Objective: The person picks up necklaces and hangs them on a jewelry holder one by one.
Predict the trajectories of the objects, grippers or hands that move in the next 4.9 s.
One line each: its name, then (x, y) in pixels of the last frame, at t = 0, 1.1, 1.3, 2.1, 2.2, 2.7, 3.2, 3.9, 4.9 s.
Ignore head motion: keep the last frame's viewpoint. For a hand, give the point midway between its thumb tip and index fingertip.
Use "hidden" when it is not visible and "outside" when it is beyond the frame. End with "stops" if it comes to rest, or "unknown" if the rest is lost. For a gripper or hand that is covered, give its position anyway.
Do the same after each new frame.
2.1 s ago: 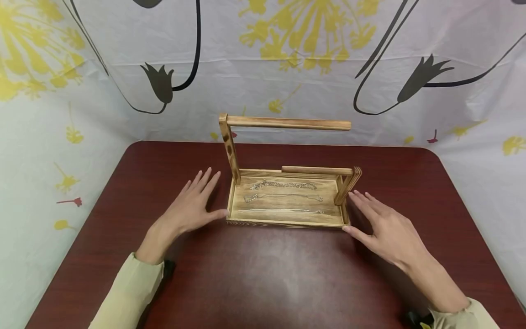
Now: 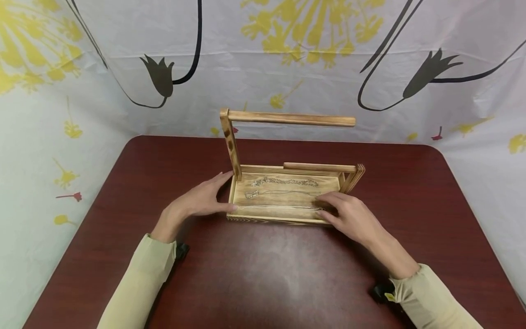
right hand: (320, 206) (314, 206) (313, 206) (310, 207) (310, 206) (309, 207) (309, 208) (309, 206) (313, 197)

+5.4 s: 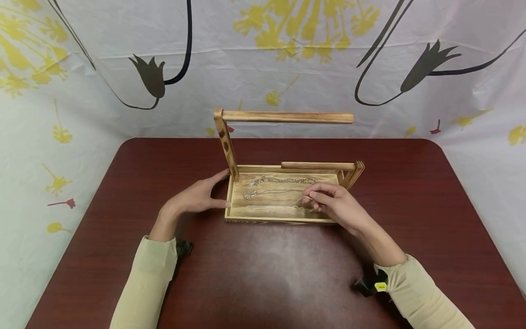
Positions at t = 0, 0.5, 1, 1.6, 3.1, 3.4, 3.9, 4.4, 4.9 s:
thin silver chain necklace with small beads: (284, 206) (291, 207) (299, 209) (321, 204) (349, 192) (358, 189) (376, 182) (382, 171) (378, 156)
right hand: (311, 195) (313, 197) (318, 194) (328, 190) (360, 172) (373, 167) (392, 159) (400, 144) (400, 123)

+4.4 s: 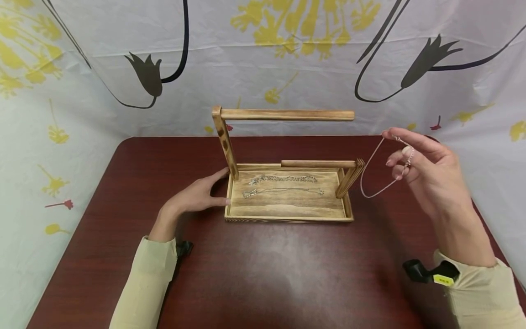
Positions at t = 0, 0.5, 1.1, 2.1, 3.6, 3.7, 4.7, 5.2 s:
thin silver chain necklace with small beads: (383, 169) (379, 153) (367, 141) (353, 134) (307, 135) (306, 135) (276, 140) (267, 146)
right hand: (401, 142) (401, 120) (387, 109) (367, 100) (315, 106) (310, 107) (278, 115) (260, 116)

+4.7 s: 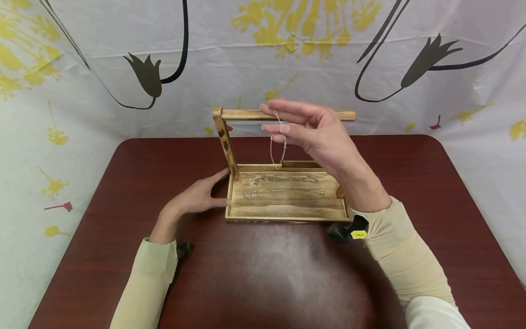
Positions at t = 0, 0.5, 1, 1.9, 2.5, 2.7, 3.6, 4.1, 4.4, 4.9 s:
thin silver chain necklace with small beads: (278, 141) (269, 146) (254, 147) (242, 151) (245, 143) stops
right hand: (279, 116) (261, 116) (249, 119) (235, 125) (241, 136) (244, 137) (264, 140) (278, 140) (285, 143) (297, 149)

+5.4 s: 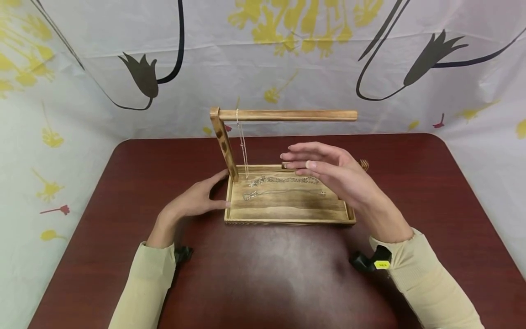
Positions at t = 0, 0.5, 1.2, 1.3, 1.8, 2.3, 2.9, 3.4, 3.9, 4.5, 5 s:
right hand: (302, 156) (309, 163) (314, 175) (313, 178) (309, 182) (307, 183) (305, 184) (303, 186) (301, 186) stops

